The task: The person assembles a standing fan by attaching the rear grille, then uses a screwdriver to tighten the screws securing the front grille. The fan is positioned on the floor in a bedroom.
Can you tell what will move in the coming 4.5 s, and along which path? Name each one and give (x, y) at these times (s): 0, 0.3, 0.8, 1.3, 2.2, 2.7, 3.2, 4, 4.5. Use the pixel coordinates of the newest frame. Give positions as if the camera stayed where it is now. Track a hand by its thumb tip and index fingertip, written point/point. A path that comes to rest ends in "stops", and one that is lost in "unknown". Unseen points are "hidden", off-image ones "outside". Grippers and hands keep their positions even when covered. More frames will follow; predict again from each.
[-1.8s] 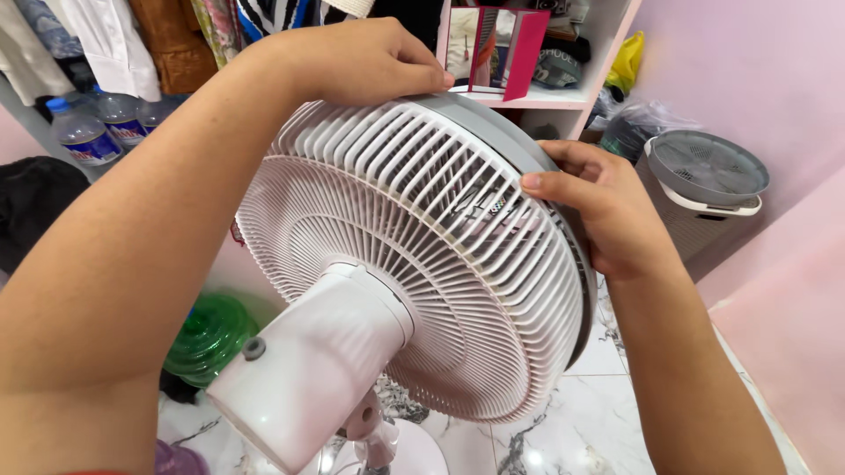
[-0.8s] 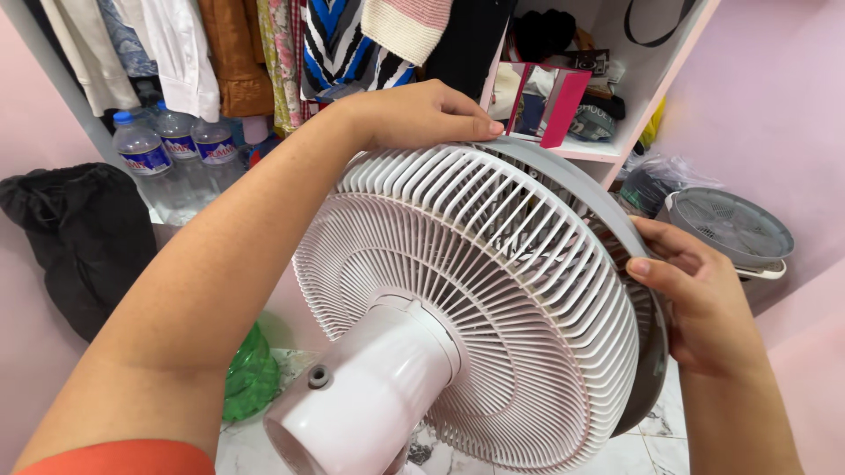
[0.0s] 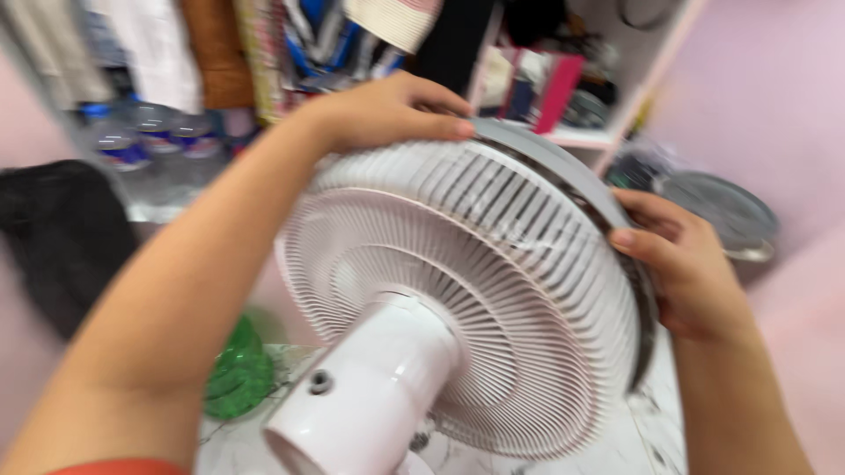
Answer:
gray-rimmed front fan grille: (574, 178) (574, 179) (561, 177) (552, 171) (545, 169) (535, 156) (519, 145) (494, 143) (497, 138)
left hand: (467, 137)/(468, 116) (454, 135)/(459, 111) (448, 123)/(444, 122) (454, 111)/(451, 113) (443, 115)/(443, 119) (432, 113)/(435, 118) (437, 116)/(434, 125) (440, 127)/(450, 143) (436, 125)/(449, 139)
right hand: (616, 234)/(601, 195) (609, 239)/(594, 197) (599, 227)/(582, 194) (591, 230)/(581, 190) (583, 210)/(569, 187) (573, 176)/(558, 173) (583, 186)/(565, 172) (525, 272)/(571, 169) (539, 253)/(579, 176)

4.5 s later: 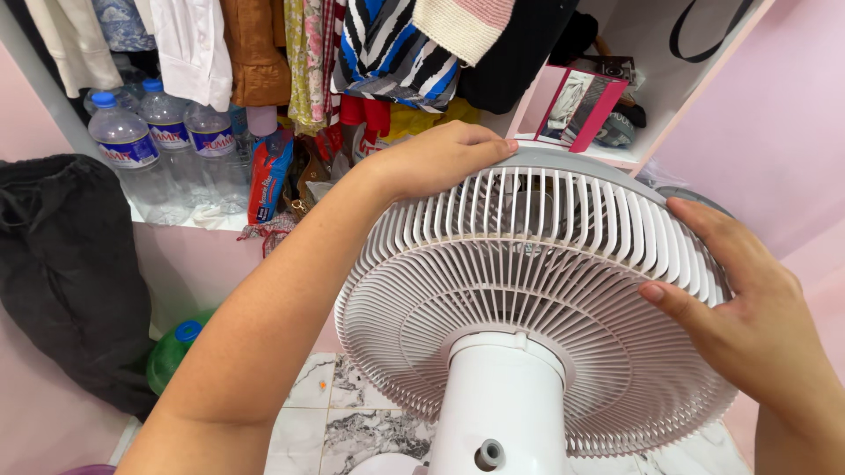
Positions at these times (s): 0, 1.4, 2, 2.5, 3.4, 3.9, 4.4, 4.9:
white standing fan: (510, 350) (513, 345) (513, 349) (515, 345) (523, 348) (512, 345) (510, 336) (493, 323)
gray-rimmed front fan grille: (581, 164) (610, 178) (606, 180) (625, 183) (628, 188) (604, 178) (581, 177) (548, 159)
left hand: (513, 148)/(511, 159) (509, 257)/(516, 159) (487, 261)/(481, 149) (416, 244)/(413, 204) (444, 298)/(419, 210) (441, 313)/(393, 224) (436, 328)/(369, 248) (407, 339)/(328, 262)
right hand: (639, 288)/(677, 206) (640, 298)/(681, 209) (651, 308)/(692, 216) (674, 417)/(791, 392) (571, 417)/(511, 396) (586, 405)/(539, 392) (570, 361)/(512, 350) (557, 357)/(500, 350)

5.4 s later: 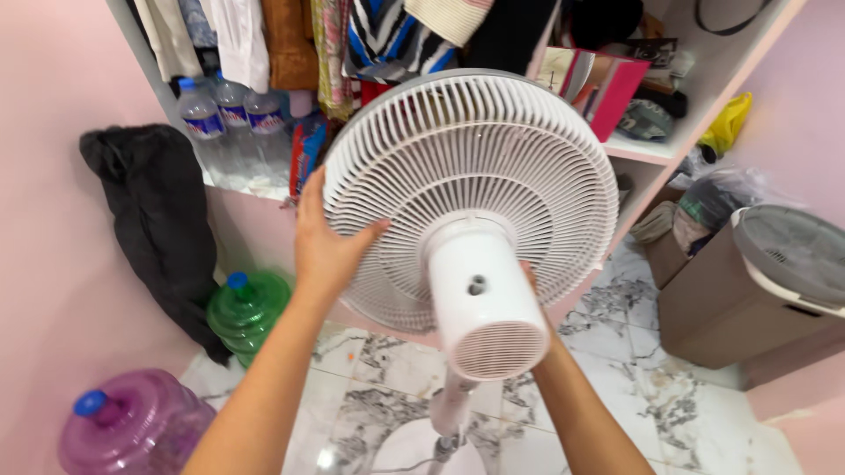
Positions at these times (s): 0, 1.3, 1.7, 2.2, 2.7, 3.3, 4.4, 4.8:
white standing fan: (471, 240) (466, 249) (472, 250) (472, 248) (486, 264) stops
gray-rimmed front fan grille: (469, 73) (470, 71) (461, 82) (459, 82) (532, 60) hidden hidden hidden
left hand: (385, 225)/(317, 169) (399, 184)/(333, 117) (423, 179)/(365, 110) (422, 172)/(367, 104) (477, 245)/(493, 179) (777, 405)/(808, 402) outside outside
right hand: (514, 245)/(473, 250) (556, 183)/(576, 156) (554, 111)/(561, 92) (546, 118)/(552, 91) (734, 237)/(678, 187) outside outside outside

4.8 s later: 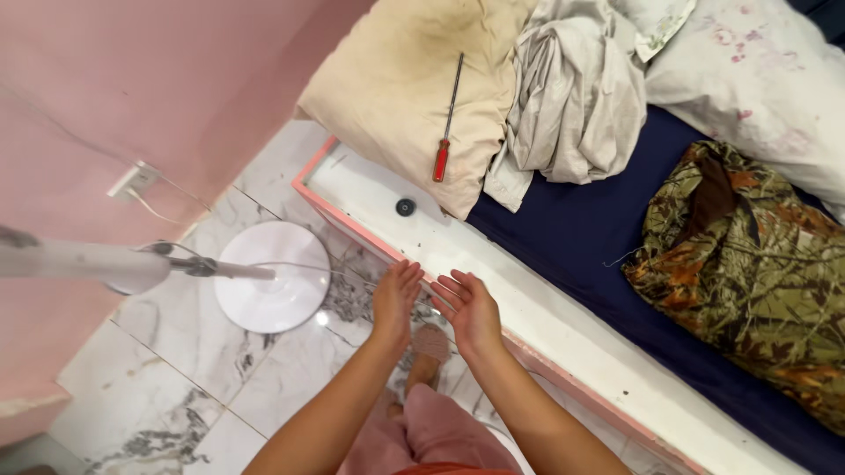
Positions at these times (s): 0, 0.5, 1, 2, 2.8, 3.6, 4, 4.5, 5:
red-handled screwdriver: (448, 128) (448, 128) (448, 128) (441, 169) (462, 227) (599, 451) outside outside outside
left hand: (393, 267)/(407, 261) (399, 250)/(405, 251) (390, 242)/(395, 242) (421, 203)/(420, 205) (447, 281)/(449, 284) outside outside outside outside
right hand: (471, 276)/(451, 273) (425, 250)/(425, 246) (410, 232)/(419, 230) (434, 249)/(431, 252) (506, 292)/(497, 290) outside outside outside outside

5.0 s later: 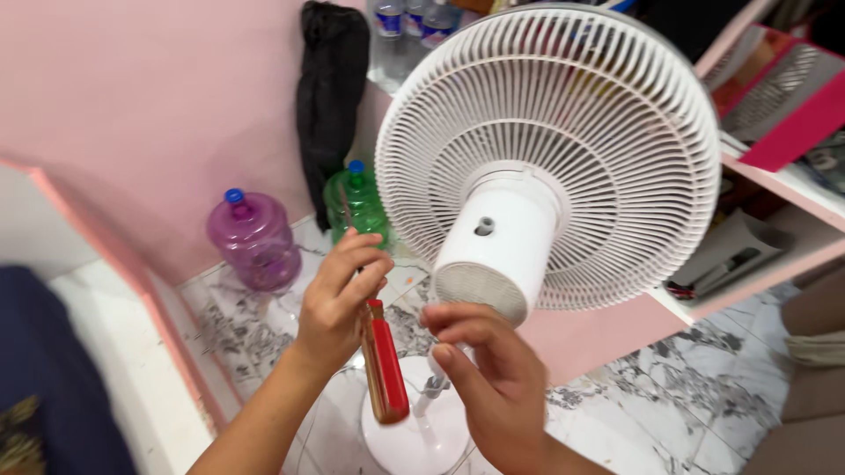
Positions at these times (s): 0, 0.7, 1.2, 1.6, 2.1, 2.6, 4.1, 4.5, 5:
white standing fan: (519, 198) (519, 198) (519, 198) (519, 198) (519, 198) (519, 198) (555, 195) (554, 199) (548, 201)
gray-rimmed front fan grille: (614, 13) (614, 13) (614, 13) (614, 13) (614, 13) (614, 13) outside outside outside
red-handled screwdriver: (368, 301) (523, 209) (498, 152) (511, 132) (463, 167) (521, 205) (573, 75) (577, 87) (574, 103)
small metal screw: hidden hidden (538, 128) (539, 117) (628, 77) (646, 22) (637, 31) stops
left hand: (385, 280)/(389, 260) (523, 195)/(558, 165) (531, 141)/(538, 150) (534, 125)/(538, 139) (514, 118)/(538, 133) (543, 134)/(562, 118) (601, 26)/(608, 19) (592, 32)/(613, 25) (584, 45)/(614, 27)
right hand: (438, 351)/(441, 340) (565, 180)/(582, 166) (537, 137)/(550, 119) (542, 131)/(548, 110) (624, 87)/(637, 73) (650, 28)/(658, 17) (647, 35)/(656, 29) (647, 37)/(654, 36) (642, 34)/(650, 36)

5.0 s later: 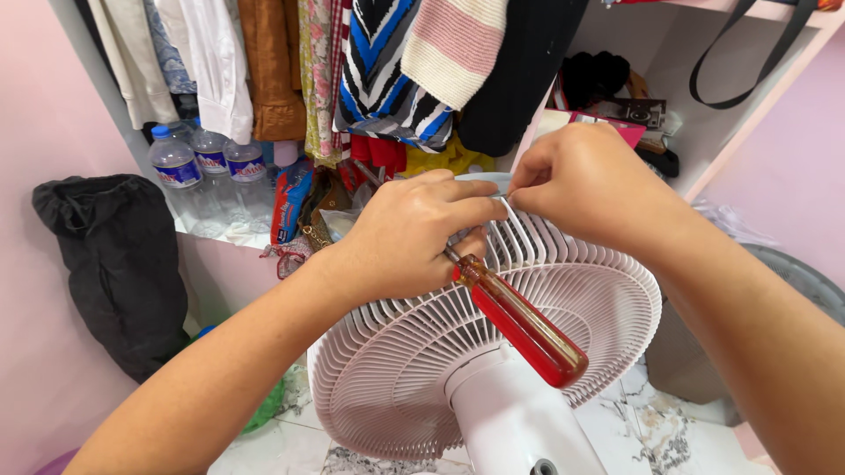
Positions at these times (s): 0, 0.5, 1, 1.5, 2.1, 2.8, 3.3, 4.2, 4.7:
white standing fan: (491, 367) (487, 364) (490, 371) (507, 385) stops
gray-rimmed front fan grille: (491, 179) (482, 173) (496, 184) (481, 256) stops
red-handled screwdriver: (469, 268) (465, 268) (468, 250) (492, 273) (530, 369) outside outside outside outside
small metal screw: (506, 197) (503, 197) (501, 210) (539, 203) (510, 243) (570, 285) (630, 366) (659, 364) (677, 385)
left hand: (473, 241)/(499, 215) (469, 238)/(496, 213) (474, 219)/(483, 211) (511, 230)/(504, 219) (581, 415)/(562, 406) outside/(528, 441) (543, 472)/(565, 461) outside outside
right hand: (518, 199)/(522, 193) (514, 201)/(515, 198) (517, 212)/(512, 206) (556, 211)/(557, 199) (539, 246)/(528, 242) (596, 297)/(590, 288) (656, 382)/(661, 378) (685, 369)/(676, 362) (701, 381)/(691, 381)

